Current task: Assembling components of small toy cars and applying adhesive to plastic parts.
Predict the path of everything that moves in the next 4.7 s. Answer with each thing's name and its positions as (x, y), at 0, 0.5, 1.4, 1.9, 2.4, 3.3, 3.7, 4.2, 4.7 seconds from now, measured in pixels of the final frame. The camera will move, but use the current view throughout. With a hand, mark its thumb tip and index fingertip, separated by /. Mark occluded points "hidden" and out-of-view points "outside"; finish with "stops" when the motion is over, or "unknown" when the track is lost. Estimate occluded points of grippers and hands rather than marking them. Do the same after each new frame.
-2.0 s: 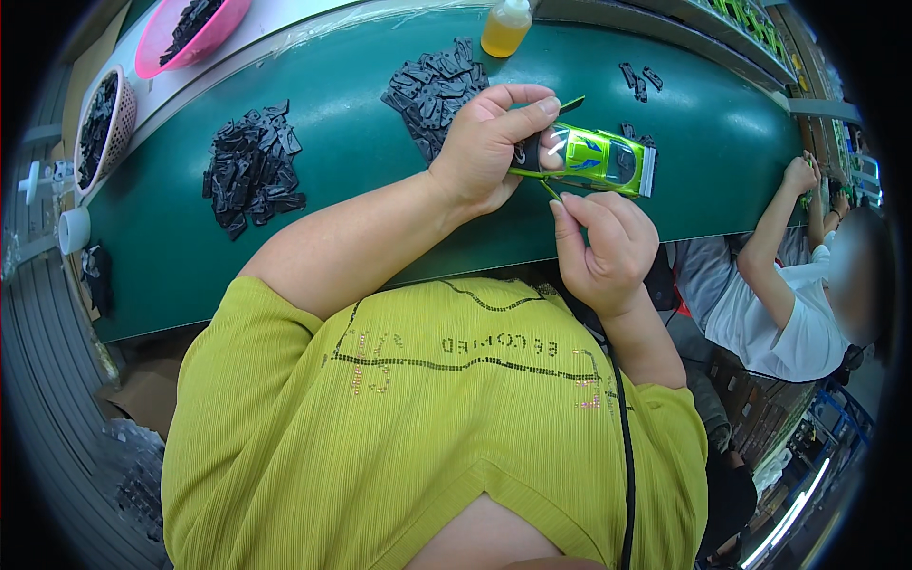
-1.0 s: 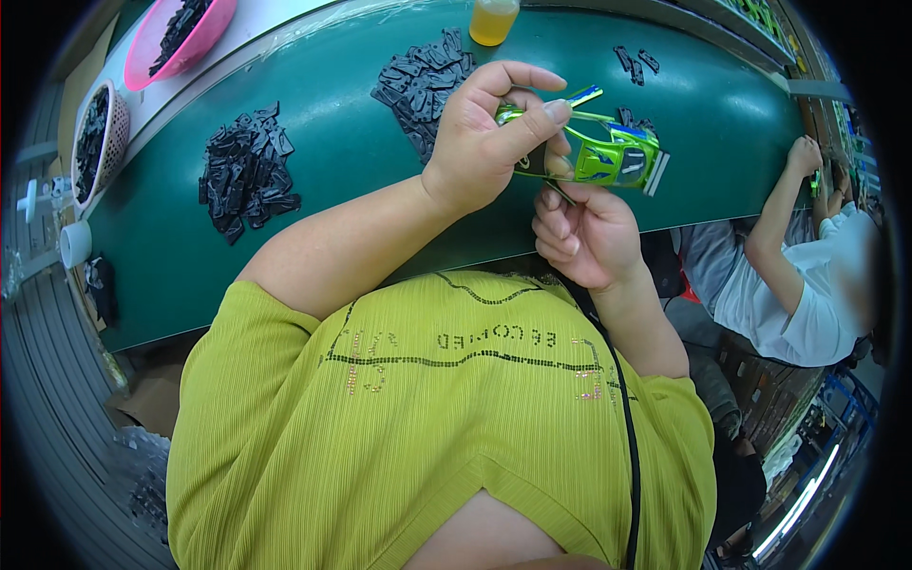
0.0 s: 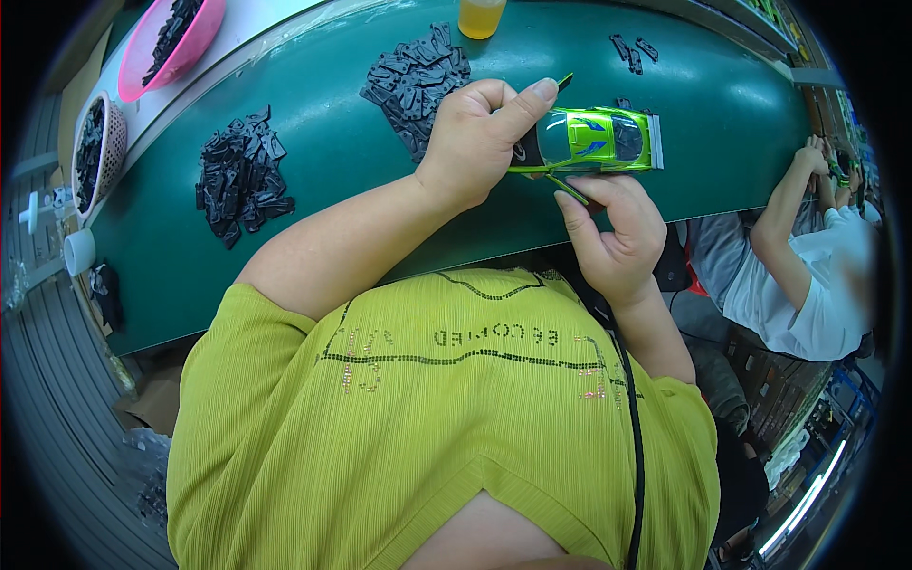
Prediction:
green toy car shell: (581, 140) (587, 152) (580, 146) (574, 154) outside hidden hidden hidden hidden
left hand: (546, 86)/(524, 127) (558, 107)/(524, 140) (545, 88)/(528, 131) (542, 96)/(523, 135) (563, 133)/(550, 105) (567, 149)/(561, 144) (570, 149)/(565, 143) (570, 157)/(567, 147) (571, 207)/(592, 139)
right hand: (567, 196)/(579, 181) (570, 207)/(589, 199) (570, 190)/(582, 138) (592, 182)/(603, 121) unknown

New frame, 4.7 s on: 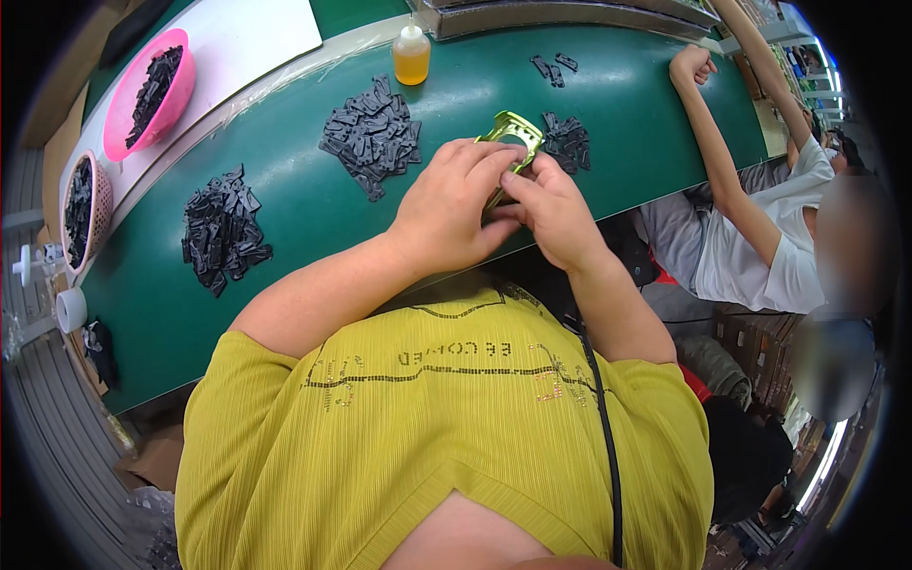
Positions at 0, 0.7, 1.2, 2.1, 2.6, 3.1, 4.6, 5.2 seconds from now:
green toy car shell: (506, 154) (496, 150) (494, 156) (496, 171) (488, 173) (483, 174) (486, 180) (495, 169)
small black plastic panel: hidden (586, 155) (584, 155) (516, 152) (486, 154) hidden hidden hidden
left hand: (514, 218)/(520, 153) (480, 190)/(493, 166) (474, 161)/(480, 136) (468, 157)/(489, 140) (474, 158)/(475, 140) (474, 156)/(475, 143) (470, 167)/(473, 152) (475, 192)/(489, 137)
right hand: (511, 165)/(504, 154) (588, 161)/(601, 156) (593, 162)/(598, 153) (537, 156)/(527, 143) (517, 165)/(501, 152) (505, 156)/(502, 148) (533, 116)/(533, 113) (571, 65)/(582, 63)

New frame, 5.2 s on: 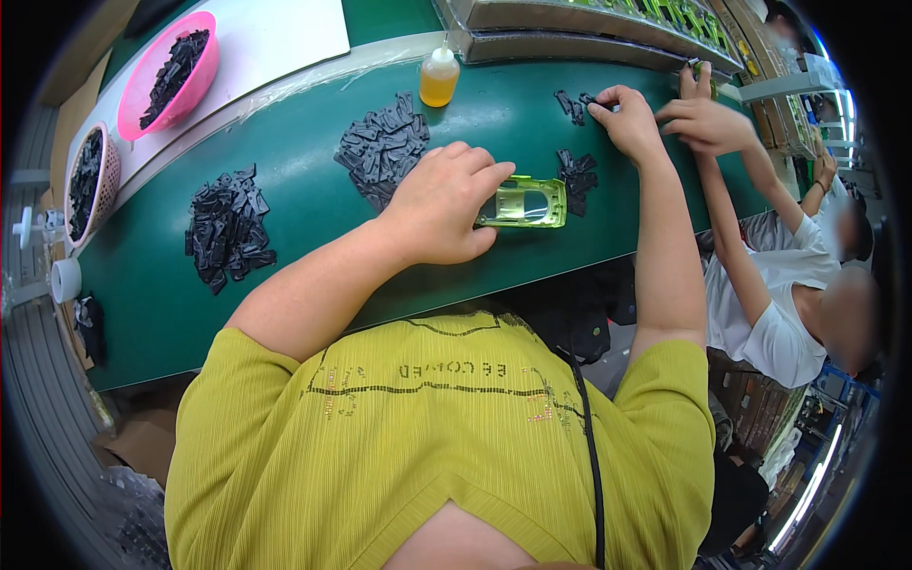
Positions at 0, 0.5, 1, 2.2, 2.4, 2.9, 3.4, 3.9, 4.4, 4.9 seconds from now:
green toy car shell: (509, 202) (514, 196) (509, 201) (514, 198) (511, 203) (522, 231) (523, 239) (525, 248) (522, 167) (522, 167)
small black plastic panel: (590, 100) (511, 210) (501, 212) hidden hidden hidden hidden hidden hidden hidden
left hand: (486, 222)/(506, 170) (488, 212)/(525, 164) (490, 211)/(526, 166) (497, 215)/(504, 201) (501, 224)/(503, 200) (514, 188)/(508, 193) (502, 180)/(516, 194) (509, 186)/(511, 203) (480, 138)/(499, 138) (478, 141)/(493, 132)
right hand: (593, 104)/(604, 102) (536, 213)/(536, 202) (532, 213)/(518, 208) (540, 221)/(529, 194) (541, 220)/(532, 191) (543, 203)/(545, 186) (545, 201)/(543, 186) (537, 202)/(537, 196) (560, 197)/(569, 185) (510, 221)/(514, 210)

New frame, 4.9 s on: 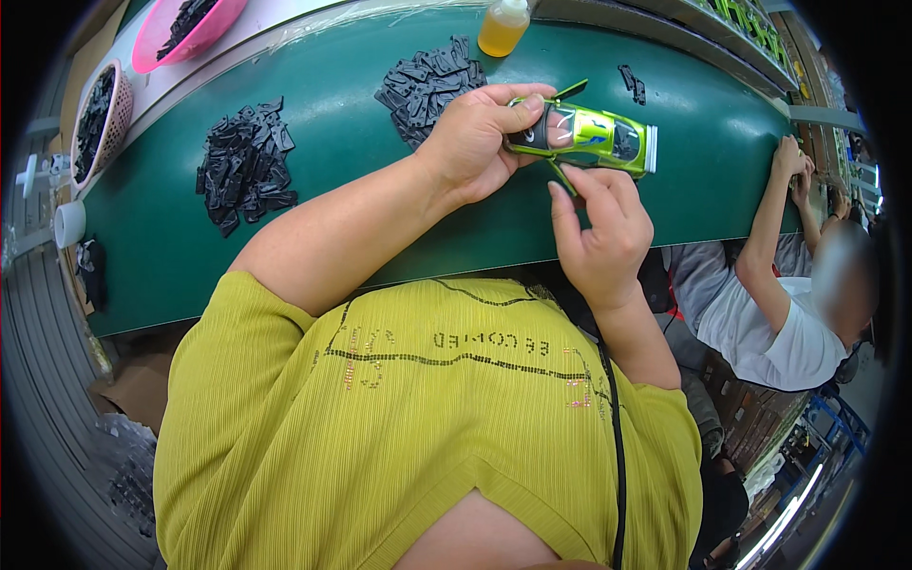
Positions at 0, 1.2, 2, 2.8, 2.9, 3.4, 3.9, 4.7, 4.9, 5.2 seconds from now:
green toy car shell: (581, 135) (588, 137) (573, 156) (604, 197) (632, 193) hidden hidden hidden hidden hidden
squeeze bottle of amber glue: (503, 27) (503, 27) (503, 27) (503, 27) (503, 27) (503, 27) (503, 27) (530, 29) (577, 114) (585, 186)
left hand: (538, 100)/(552, 94) (536, 106)/(558, 85) (548, 132)/(560, 120) (563, 196)/(591, 158) (573, 198)/(593, 110) (568, 211)/(593, 173) (565, 203)/(591, 179) (547, 266)/(553, 250) (346, 196)/(315, 122) (300, 177)/(259, 110)
right hand: (561, 191)/(568, 180) (579, 177)/(564, 188) (578, 194)/(603, 115) (638, 231)/(637, 209) (667, 226)/(672, 205) outside outside (503, 42)/(517, 27) (567, 112)/(573, 84) (576, 178)/(587, 153)

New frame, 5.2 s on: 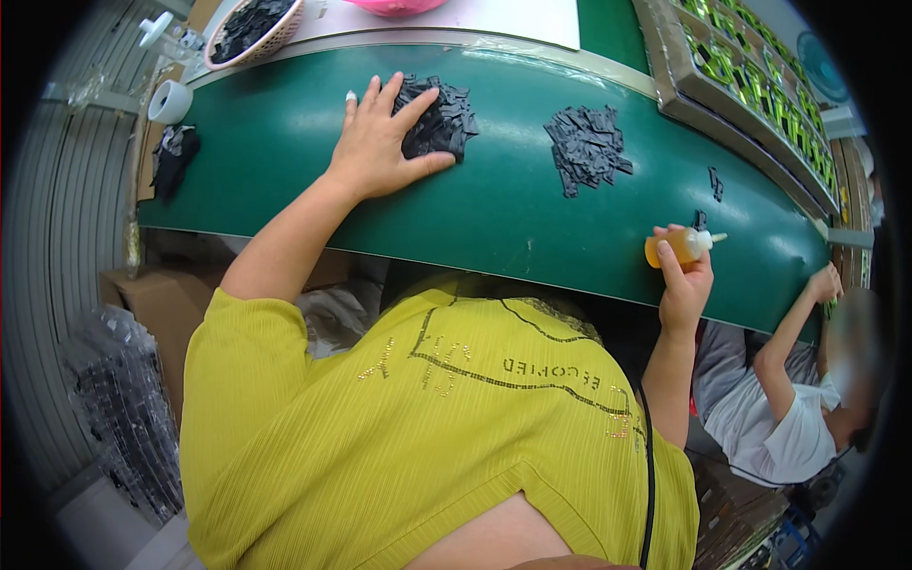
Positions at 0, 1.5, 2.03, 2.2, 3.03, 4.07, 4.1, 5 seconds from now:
squeeze bottle of amber glue: (675, 248) (690, 166) (687, 118) (673, 111) (672, 121) (658, 124) stops
left hand: (445, 164)/(433, 92) (508, 118)/(505, 115) (575, 124)/(589, 117) (578, 131)/(587, 127) (585, 132)/(586, 127) stops
right hand: (663, 244)/(674, 228) (702, 164)/(681, 139) (681, 134)/(683, 107) (679, 130)/(677, 104) (676, 130)/(670, 112) (642, 133)/(658, 117) stops

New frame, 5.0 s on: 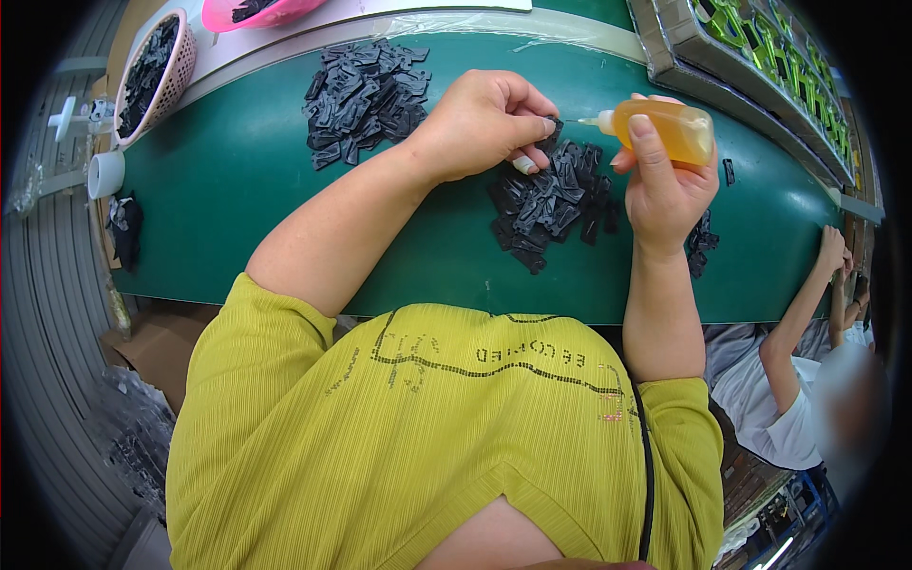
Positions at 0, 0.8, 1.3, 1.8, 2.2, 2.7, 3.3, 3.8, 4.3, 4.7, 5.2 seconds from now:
squeeze bottle of amber glue: (660, 131) (641, 132) (751, 155) (782, 183) (770, 173) (731, 196) (706, 189) (696, 193) (692, 189) (702, 196) (675, 192)
small black plastic panel: (551, 131) (550, 133) (555, 116) (681, 145) stops
small black plastic panel: hidden hidden hidden hidden hidden (584, 132) (592, 153) (588, 163) stops
left hand: (553, 127)/(553, 118) (554, 122)/(553, 116) (551, 109)/(554, 95) (632, 115)/(630, 104) (411, 55)/(398, 38) (582, 125)/(559, 109) (591, 153)/(598, 139) (593, 163)/(594, 151) stops
right hand: (633, 124)/(653, 101) (621, 132)/(634, 107) (766, 163)/(748, 122) (799, 195)/(787, 152) (786, 184)/(770, 140) (749, 204)/(733, 170) (712, 187)/(707, 160) (689, 185)/(696, 163) (681, 179)/(693, 162) (694, 187)/(701, 171) (665, 185)/(675, 162)

